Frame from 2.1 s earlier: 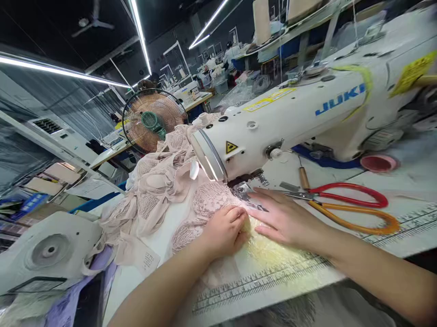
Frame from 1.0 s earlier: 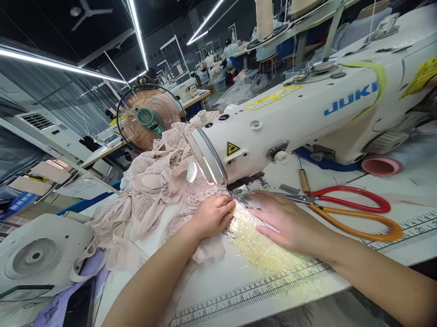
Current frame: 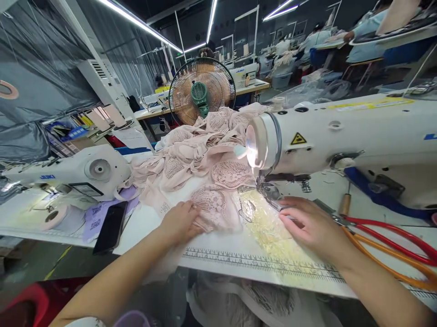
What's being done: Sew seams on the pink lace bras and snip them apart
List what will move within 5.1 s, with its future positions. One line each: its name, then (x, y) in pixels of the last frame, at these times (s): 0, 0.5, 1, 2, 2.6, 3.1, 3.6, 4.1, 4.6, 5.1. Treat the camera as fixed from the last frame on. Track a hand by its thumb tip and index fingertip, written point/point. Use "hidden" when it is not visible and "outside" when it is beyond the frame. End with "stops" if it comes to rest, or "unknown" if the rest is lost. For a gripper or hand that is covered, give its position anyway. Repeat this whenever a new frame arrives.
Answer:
red and orange handled scissors: (376, 241) (376, 241) (356, 229) hidden (316, 187) stops
wooden-handled awl: (345, 201) (345, 201) (345, 201) hidden (330, 234) (327, 232) (255, 186) (257, 186) hidden hidden
pink lace bra: (217, 200) (218, 222) (209, 203) (206, 200) stops
pale pink elastic strip: hidden hidden hidden hidden (358, 245) (309, 224) (288, 217) (291, 218) (291, 217) (287, 217)
left hand: (201, 231)/(199, 210) (246, 223)/(245, 219) (216, 191)/(219, 189) (343, 282)/(325, 236) (337, 240)/(335, 244) (300, 239)/(293, 247) (241, 189)/(244, 192) (246, 188)/(243, 196) (246, 206)/(248, 211) (241, 211)/(253, 208)
right hand: (282, 215)/(279, 218) (290, 214)/(287, 216) (371, 236)/(363, 232) unknown

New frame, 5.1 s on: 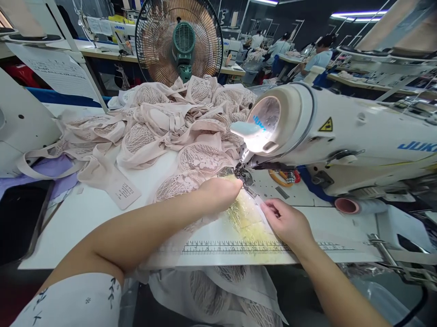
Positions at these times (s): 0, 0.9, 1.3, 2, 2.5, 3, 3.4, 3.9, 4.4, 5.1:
left hand: (220, 196)/(231, 194) (233, 194)/(231, 198) (223, 198)/(225, 197) (224, 188)/(227, 187) stops
right hand: (263, 206)/(263, 209) (256, 198)/(263, 201) (260, 199)/(262, 197) (261, 198)/(260, 198) (259, 200)/(260, 198) (258, 199)/(258, 198) (259, 199)/(259, 199) (260, 200)/(257, 198) (260, 200)/(259, 197) (262, 201)/(262, 199)

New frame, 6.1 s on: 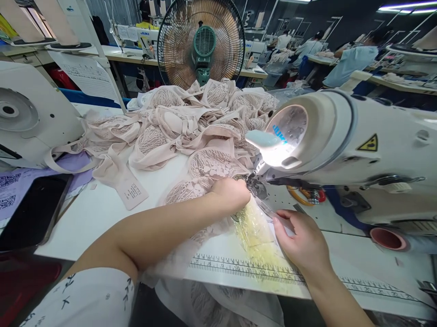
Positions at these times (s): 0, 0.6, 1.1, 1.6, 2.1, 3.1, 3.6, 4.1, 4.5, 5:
wooden-handled awl: hidden hidden (275, 243) (270, 243) (272, 244) (284, 257) (306, 283) (281, 256) (266, 239) (261, 225)
pink lace bra: (196, 183) (196, 183) (196, 183) (205, 200) (206, 205) (194, 203) (254, 250) (235, 238) (226, 211) (225, 211)
pale pink elastic strip: (272, 215) (278, 218) stops
left hand: (231, 200)/(235, 201) (236, 206)/(240, 209) (278, 238)/(273, 239) (231, 180)/(229, 176) (232, 182)/(230, 175) (170, 224)/(172, 201) (264, 276)/(257, 262) (255, 226)/(247, 221) (234, 192)/(230, 189) (236, 186)/(239, 175)
right hand: (277, 219)/(276, 215) (285, 218)/(283, 214) (279, 250)/(277, 226) (268, 262)/(257, 248) (268, 260)/(258, 246) (273, 262)/(267, 245) (286, 262)/(280, 251) (322, 288)/(303, 267) (257, 238)/(264, 251) (260, 229)/(263, 236)

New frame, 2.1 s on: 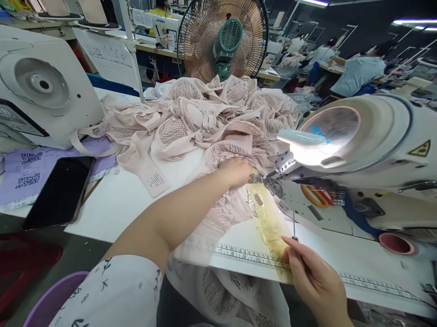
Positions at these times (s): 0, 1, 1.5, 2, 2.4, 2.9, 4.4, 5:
wooden-handled awl: (295, 239) (308, 252) (331, 276) (304, 250) (288, 234) (281, 221) (285, 236) (291, 234)
pink lace bra: (225, 198) (219, 196) (297, 249) (269, 234) (257, 206) (254, 207) (260, 223) (266, 218)
left hand: (251, 178)/(248, 171) (197, 213)/(197, 191) (294, 266)/(281, 255) (279, 221)/(271, 216) (256, 188)/(254, 184) (259, 182)/(261, 172) (276, 218)/(269, 198) (278, 216)/(272, 193)
right hand: (290, 253)/(280, 240) (296, 256)/(290, 239) (312, 256)/(304, 246) (340, 283)/(319, 263) (279, 232)/(285, 245) (280, 225)/(284, 232) (284, 238)/(274, 223) (293, 231)/(279, 220)

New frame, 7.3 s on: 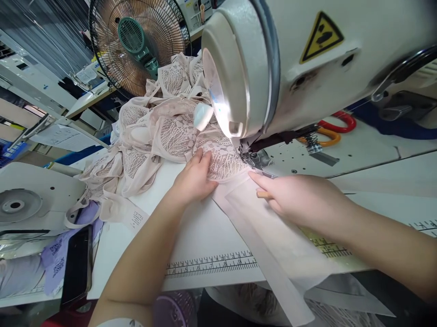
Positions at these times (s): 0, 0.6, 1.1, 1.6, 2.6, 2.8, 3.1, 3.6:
wooden-handled awl: (264, 194) (266, 196) hidden hidden (298, 216) (299, 214) (285, 204) (267, 191)
pink lace bra: (218, 162) (217, 155) (207, 154) (206, 153) (207, 150) (208, 150) (206, 148) (205, 145)
left hand: (214, 182)/(209, 152) (210, 171)/(202, 146) (286, 255)/(284, 222) (256, 231)/(262, 206) (246, 217)/(258, 199) (246, 216)/(258, 199) (245, 207)/(252, 190) (238, 191)/(240, 178)

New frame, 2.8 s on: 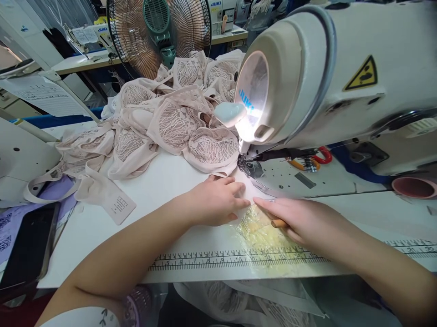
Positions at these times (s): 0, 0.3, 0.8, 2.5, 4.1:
wooden-handled awl: (279, 223) (269, 213) (256, 199) hidden hidden
pink lace bra: (210, 149) (209, 147) (208, 144) (192, 112) hidden
left hand: (236, 217)/(248, 204) (236, 210)/(243, 196) (231, 193)/(234, 183) (218, 146)/(216, 136) unknown
right hand: (282, 221)/(258, 211) (280, 214)/(252, 199) (263, 204)/(245, 181) (266, 209)/(258, 209) outside

